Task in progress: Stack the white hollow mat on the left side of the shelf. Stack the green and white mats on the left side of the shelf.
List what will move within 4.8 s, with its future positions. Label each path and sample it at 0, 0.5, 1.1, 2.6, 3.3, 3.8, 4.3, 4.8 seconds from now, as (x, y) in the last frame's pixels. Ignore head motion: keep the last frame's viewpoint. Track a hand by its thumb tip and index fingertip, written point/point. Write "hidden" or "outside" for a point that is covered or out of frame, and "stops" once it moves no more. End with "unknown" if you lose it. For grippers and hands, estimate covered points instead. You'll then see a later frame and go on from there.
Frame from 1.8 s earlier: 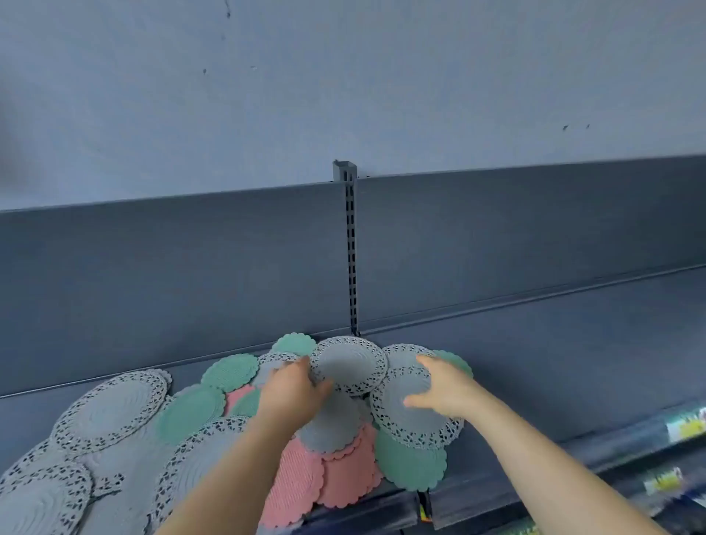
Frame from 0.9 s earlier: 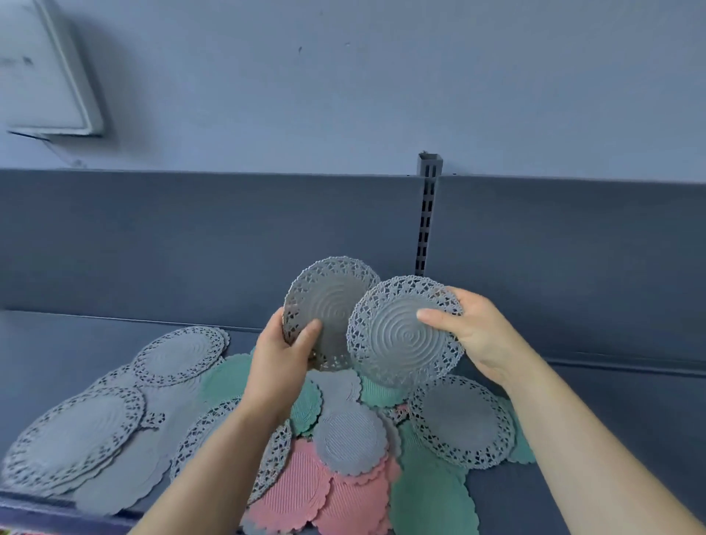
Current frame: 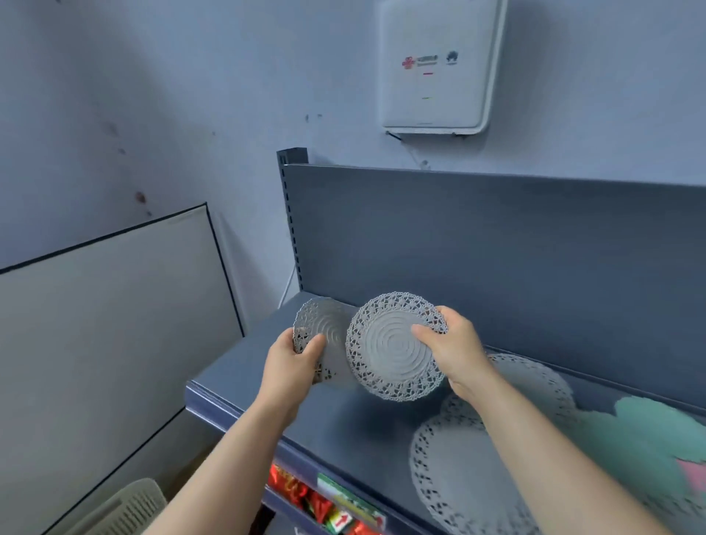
white lace-edged mat: (328, 340) (314, 321) (306, 318) hidden hidden hidden hidden hidden
white lace-edged mat: (396, 345) (367, 309) (336, 330) hidden hidden hidden (315, 323) (315, 323)
white lace-edged mat: outside outside outside outside outside outside outside (406, 355)
green scalloped mat: outside outside outside outside outside outside (666, 456) (303, 395)
left hand: (322, 336)/(322, 337) (300, 317)/(291, 310) (296, 315)/(291, 319) outside outside outside (610, 428)/(599, 404) (285, 386)/(288, 358)
right hand: (415, 322)/(434, 300) (374, 301)/(375, 283) (343, 316)/(355, 300) outside outside outside outside (428, 348)/(434, 327)

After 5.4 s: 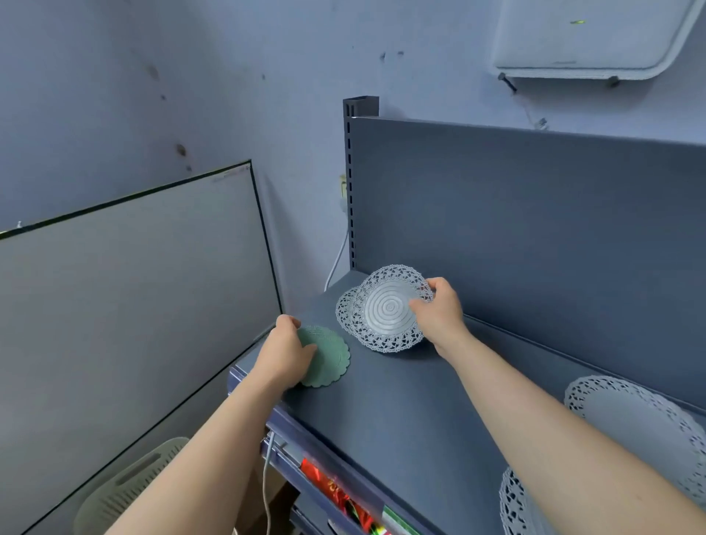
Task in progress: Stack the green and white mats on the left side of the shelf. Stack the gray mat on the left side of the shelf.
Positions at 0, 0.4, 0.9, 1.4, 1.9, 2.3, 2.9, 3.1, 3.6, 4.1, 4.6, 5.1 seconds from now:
white lace-edged mat: (392, 308) (382, 315) (377, 312) stops
gray scalloped mat: outside outside outside outside outside outside outside outside outside (439, 485) (381, 377) (458, 345)
gray scalloped mat: outside outside outside outside outside outside outside outside outside (572, 476) (473, 391) (519, 337)
left hand: (312, 342)/(297, 324) (318, 344)/(311, 326) (339, 335)/(335, 309) outside/(632, 504) outside outside outside outside outside (418, 474)/(414, 469) (359, 368)/(363, 356) (439, 329)/(453, 313)
right hand: (417, 301)/(417, 287) (396, 307)/(402, 284) (405, 324)/(413, 304) outside unknown

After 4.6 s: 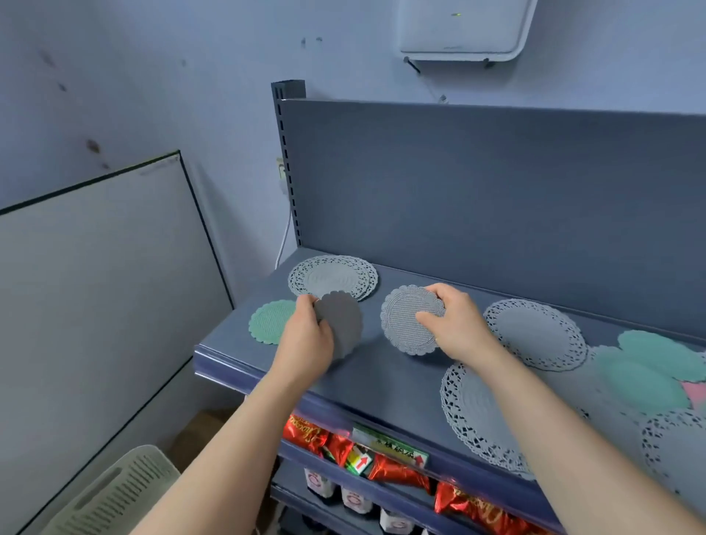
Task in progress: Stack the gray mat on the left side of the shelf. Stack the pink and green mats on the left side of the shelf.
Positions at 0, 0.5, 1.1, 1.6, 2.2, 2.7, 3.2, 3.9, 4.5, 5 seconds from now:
gray scalloped mat: (338, 324) (400, 295) (383, 292) hidden hidden hidden hidden hidden hidden hidden
gray scalloped mat: (413, 320) (444, 276) (412, 287) (408, 292) stops
pink scalloped mat: outside outside outside outside outside outside outside outside (403, 353) (349, 339)
green scalloped mat: outside outside outside outside outside outside outside outside (503, 350) (409, 321)
left hand: (318, 319)/(320, 310) (382, 284)/(392, 269) (375, 264)/(380, 257) (409, 281)/(410, 275) (688, 430)/(684, 412) outside outside outside (388, 345)/(384, 327) (340, 332)/(341, 305)
right hand: (421, 313)/(414, 299) (452, 271)/(448, 260) (418, 283)/(421, 269) (451, 286)/(462, 271) outside outside outside outside (514, 338)/(506, 326) (422, 315)/(418, 302)

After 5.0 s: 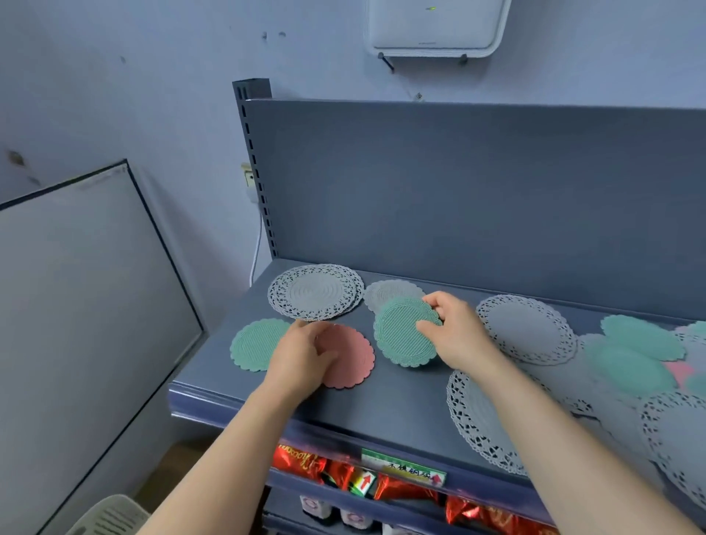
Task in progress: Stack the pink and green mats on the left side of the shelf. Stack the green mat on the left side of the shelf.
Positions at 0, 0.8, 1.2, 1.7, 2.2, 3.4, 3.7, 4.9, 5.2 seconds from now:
green scalloped mat: (407, 331) (259, 337) (279, 339) (279, 339) hidden hidden hidden hidden hidden
green scalloped mat: outside outside outside outside outside outside outside (268, 338) (265, 343)
green scalloped mat: outside outside outside outside outside outside outside (347, 312) (313, 311)
left hand: (334, 349)/(331, 319) (240, 337)/(228, 332) (279, 338)/(270, 330) (576, 389)/(565, 374) outside outside outside (248, 340)/(240, 321) (252, 340)/(229, 327)
right hand: (419, 322)/(413, 309) (281, 329)/(284, 313) (319, 318)/(321, 304) (637, 387)/(631, 363) outside outside outside (358, 298)/(350, 288) (322, 298)/(310, 288)

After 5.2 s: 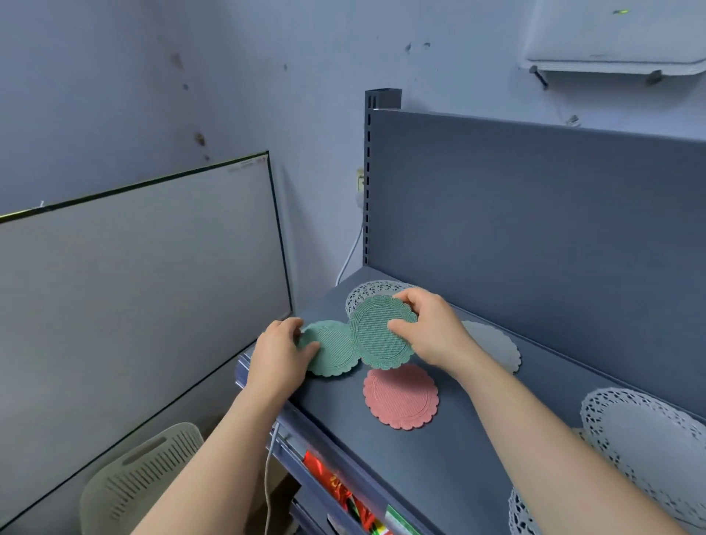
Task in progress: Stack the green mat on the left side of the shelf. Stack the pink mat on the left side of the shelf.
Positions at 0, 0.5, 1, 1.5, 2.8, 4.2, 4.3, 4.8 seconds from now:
green scalloped mat: (384, 331) (335, 349) (327, 343) stops
pink scalloped mat: outside outside outside outside outside (403, 393) (399, 393) hidden
pink scalloped mat: outside outside outside outside outside (473, 402) (459, 399) (407, 395)
left hand: (317, 341)/(302, 321) (292, 327)/(296, 319) (357, 367)/(354, 364) outside outside (394, 385)/(381, 364) (389, 381)/(379, 360) (382, 363)/(384, 347)
right hand: (393, 322)/(384, 308) (339, 336)/(339, 312) (406, 368)/(418, 349) outside unknown

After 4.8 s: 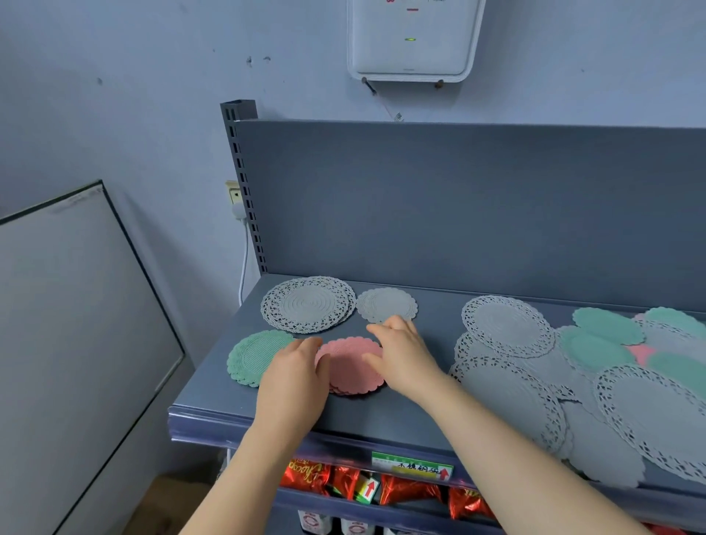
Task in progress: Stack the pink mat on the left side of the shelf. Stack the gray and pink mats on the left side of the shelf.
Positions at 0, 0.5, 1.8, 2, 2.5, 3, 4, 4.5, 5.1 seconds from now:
gray scalloped mat: hidden hidden outside outside (624, 303) (399, 306) (387, 302) stops
pink scalloped mat: outside outside outside outside (700, 303) (485, 297) (369, 331) (359, 356) (359, 356)
left hand: (324, 345)/(319, 333) (495, 357)/(486, 348) outside/(697, 319) outside (606, 307)/(624, 294) (382, 311)/(385, 294) (348, 327)/(339, 331) (341, 343)/(336, 331) (592, 343)/(579, 329)
right hand: (365, 351)/(369, 327) (558, 354)/(561, 329) outside outside (702, 298)/(701, 289) (491, 290)/(491, 284) (375, 328)/(376, 316) (380, 335)/(384, 320) (641, 356)/(632, 334)

